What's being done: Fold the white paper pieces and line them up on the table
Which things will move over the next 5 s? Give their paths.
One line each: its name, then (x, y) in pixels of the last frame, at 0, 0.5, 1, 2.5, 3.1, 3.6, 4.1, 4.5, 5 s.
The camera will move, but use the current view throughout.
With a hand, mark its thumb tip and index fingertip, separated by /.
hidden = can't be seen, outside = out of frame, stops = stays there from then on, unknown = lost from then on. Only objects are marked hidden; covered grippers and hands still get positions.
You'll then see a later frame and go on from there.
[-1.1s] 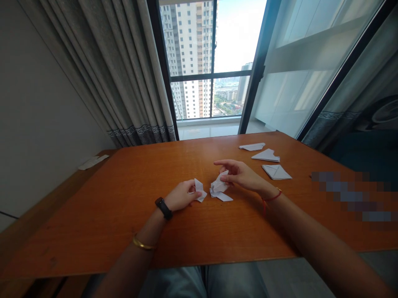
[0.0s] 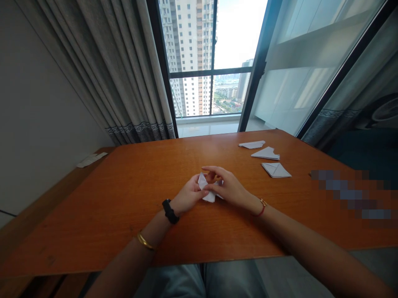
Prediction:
stack of folded white paper pieces: (204, 185) (193, 178) (206, 181) (203, 181) (203, 183) (213, 192) (297, 197) stops
left hand: (211, 188)/(207, 175) (195, 175)/(191, 175) (209, 182)/(208, 175) (201, 184)/(203, 180) (202, 186)/(199, 183) (216, 197)/(208, 184) (215, 202)/(217, 194) (213, 200)/(214, 197) (207, 195)/(206, 197)
right hand: (208, 183)/(204, 168) (219, 183)/(218, 178) (210, 176)/(209, 164) (206, 181)/(206, 181) (207, 184)/(211, 185) (214, 194)/(216, 190) (297, 194)/(296, 192) (287, 174)/(287, 161) (207, 196)/(207, 196)

